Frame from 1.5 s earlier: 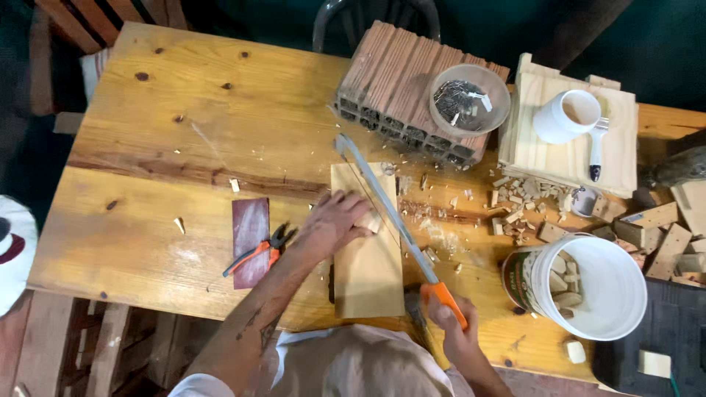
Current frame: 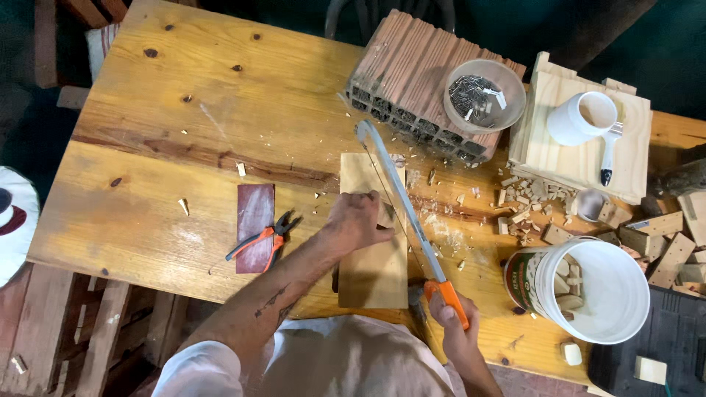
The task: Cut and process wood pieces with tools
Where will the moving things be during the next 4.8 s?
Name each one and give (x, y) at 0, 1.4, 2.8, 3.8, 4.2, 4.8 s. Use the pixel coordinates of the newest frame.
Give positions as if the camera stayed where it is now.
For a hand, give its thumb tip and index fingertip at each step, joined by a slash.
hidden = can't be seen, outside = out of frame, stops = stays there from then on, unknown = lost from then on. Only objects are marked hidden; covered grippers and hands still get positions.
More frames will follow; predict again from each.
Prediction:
hacksaw with orange handle: (413, 221) (401, 182) (414, 215) (413, 213) (421, 228) (393, 175)
left hand: (396, 234)/(370, 196) (404, 235)/(370, 213) (408, 236)/(373, 215) (402, 233)/(374, 214) (402, 234)/(375, 215) (402, 233)/(372, 200)
right hand: (447, 306)/(446, 322) (436, 264)/(431, 284) (450, 298)/(436, 286) (453, 297)/(442, 307) (463, 310)/(462, 329) (426, 249)/(427, 273)

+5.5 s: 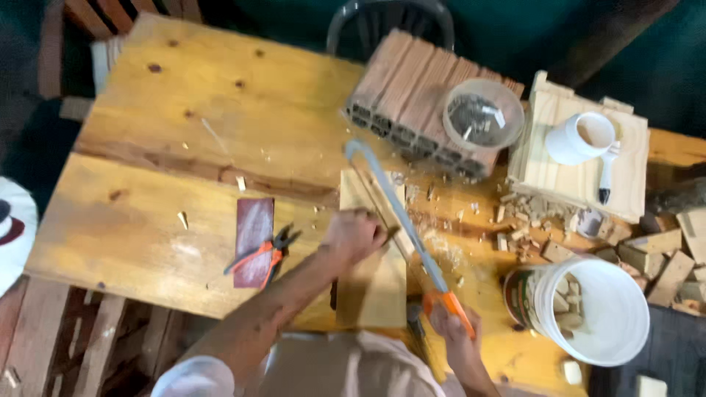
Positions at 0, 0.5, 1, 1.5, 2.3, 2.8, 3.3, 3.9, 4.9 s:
hacksaw with orange handle: (410, 234) (484, 200) (453, 229) (411, 228) (415, 239) (418, 250) (418, 254) (420, 256) (396, 217)
small pale wood block: (392, 235) (399, 228) (379, 233) (379, 229) (381, 227) (380, 226) (380, 227) (381, 230) (383, 234)
left hand: (394, 230)/(364, 240) (387, 249)/(412, 225) (380, 252)/(370, 222) (382, 248)/(375, 215) (387, 245)/(375, 213) (387, 245)/(375, 213) (385, 234)/(369, 224) (387, 233)/(383, 199) (388, 227)/(376, 231)
right hand: (455, 318)/(453, 333) (509, 313)/(487, 323) (486, 329)/(474, 340) (454, 314)/(451, 329) (456, 329)/(453, 343) (464, 339)/(462, 352) (465, 347)/(463, 356) (465, 348)/(463, 361) (424, 302)/(429, 319)

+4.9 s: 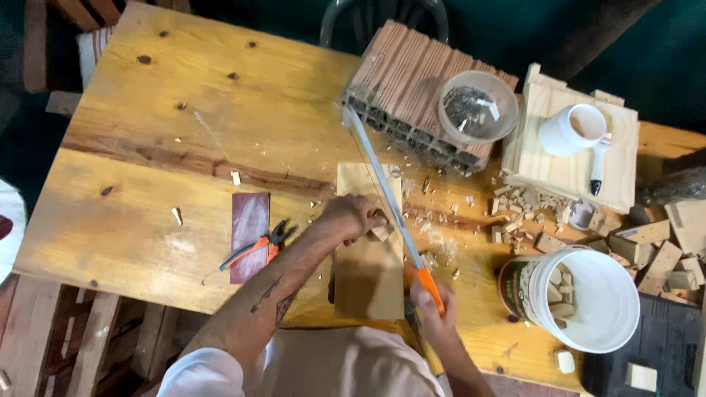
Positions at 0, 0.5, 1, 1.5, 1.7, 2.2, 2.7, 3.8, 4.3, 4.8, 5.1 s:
hacksaw with orange handle: (394, 210) (411, 231) (413, 227) (416, 229) (397, 196) (400, 209) (398, 219) (426, 249) (428, 247) (466, 274) (463, 281)
left hand: (386, 220)/(373, 225) (387, 224)/(364, 228) (391, 235)/(371, 216) (388, 231)/(369, 222) (389, 225)/(366, 225) (389, 230)/(368, 230) (388, 226)/(364, 229) (381, 229)/(379, 213) (382, 226)/(370, 216) (386, 240)/(387, 211) (383, 238)/(387, 215)
right hand: (422, 293)/(428, 311) (452, 317)/(447, 331) (455, 307)/(455, 326) (465, 307)/(468, 325) (435, 277)/(433, 292) (442, 283)/(440, 295) (434, 295)/(440, 310) (470, 345)/(464, 354) (469, 336)/(467, 350) (469, 338)/(485, 358) (454, 344)/(473, 356)

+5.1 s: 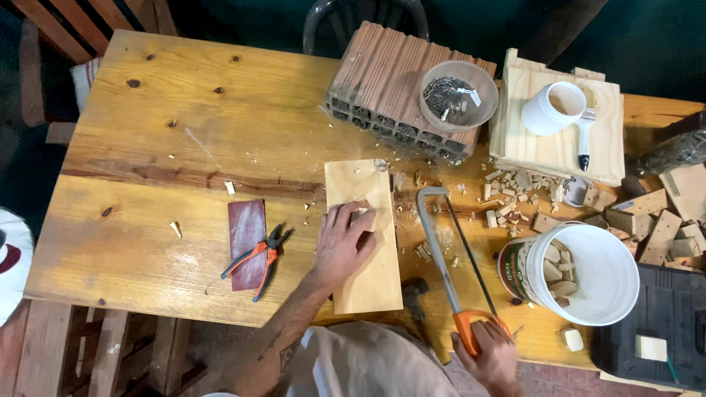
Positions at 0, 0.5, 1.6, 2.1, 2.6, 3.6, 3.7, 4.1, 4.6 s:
hacksaw with orange handle: (457, 270) (455, 247) stops
left hand: (372, 234)/(373, 211) (370, 232)/(373, 214) (337, 236)/(335, 213) (344, 347)/(359, 309) (352, 231)/(386, 234) (354, 230)/(411, 203) (352, 241)/(368, 234) (276, 272)/(261, 264) (281, 250)/(286, 245)
right hand: (455, 334)/(475, 344) (452, 312)/(463, 303) (389, 252)/(377, 244) (430, 284)/(388, 227) (312, 356)/(331, 261) (429, 240)/(413, 209) (433, 235)/(434, 214) (418, 287)/(429, 293) (410, 316)/(426, 301)

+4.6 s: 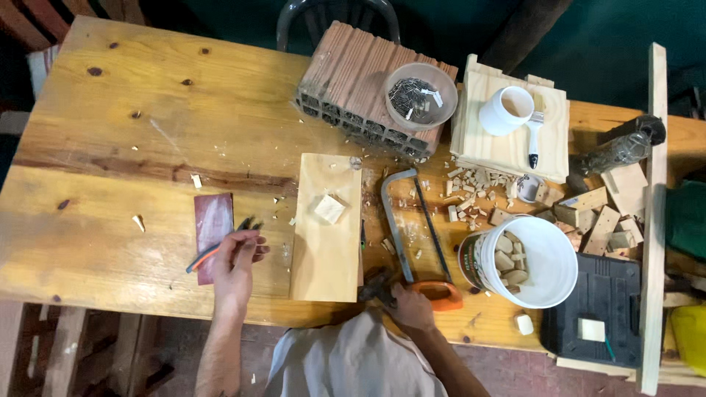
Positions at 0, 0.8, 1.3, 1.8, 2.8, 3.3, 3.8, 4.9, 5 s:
small pale wood block: (329, 208) (334, 227) (325, 226) (329, 224) (330, 232) (331, 233) (332, 234) (325, 220) (325, 221)
screwdriver with black and green handle: (363, 229) (370, 220) (373, 214) (400, 246) (395, 245) (365, 256) (362, 252) (375, 231) (372, 226)
left hand: (251, 241)/(255, 236) (344, 248)/(334, 215) (335, 241)/(326, 216) (312, 223)/(318, 222) (333, 250)/(322, 226) (336, 247)/(324, 227) (336, 248)/(327, 227) (321, 244)/(323, 212) (321, 244)/(319, 210)
right hand: (379, 307)/(395, 293) (370, 247)/(370, 237) (377, 236)/(379, 222) (397, 257)/(400, 254) (403, 255)/(410, 242) (375, 271)/(369, 253) (362, 261)/(367, 244) (374, 249)/(380, 225) (372, 244)/(376, 223)

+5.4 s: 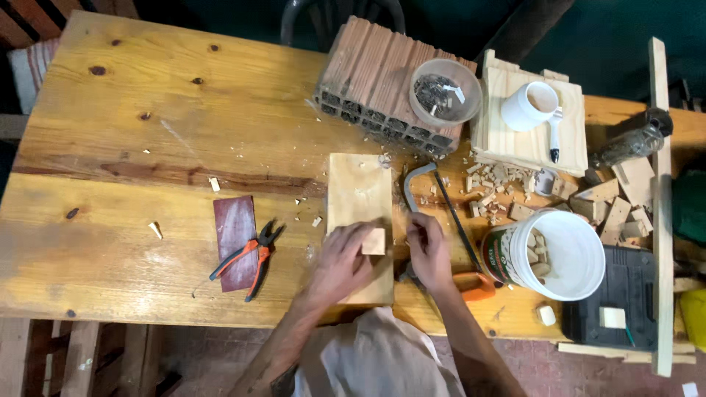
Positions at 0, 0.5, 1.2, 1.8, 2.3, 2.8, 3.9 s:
small pale wood block: (373, 241) (402, 251) (407, 248) (412, 246) (406, 243) (399, 251) (369, 241)
orange and black pliers: (253, 253) (253, 253) (251, 249) (263, 240) stops
maroon sandpaper sheet: (236, 243) (236, 243) (233, 207) (339, 231) (358, 231) (346, 215) (244, 215)
left hand: (366, 258)/(376, 228) (301, 223)/(290, 204) (222, 192)/(206, 184) (342, 199)/(327, 187) (367, 256)/(367, 223) (352, 237)/(322, 200) (370, 243)/(371, 230)
right hand: (413, 228)/(411, 217) (397, 264)/(403, 231) (400, 264)/(409, 234) (408, 258)/(418, 235) (404, 254)/(410, 231) (403, 257)/(410, 237) (432, 275)/(436, 267)

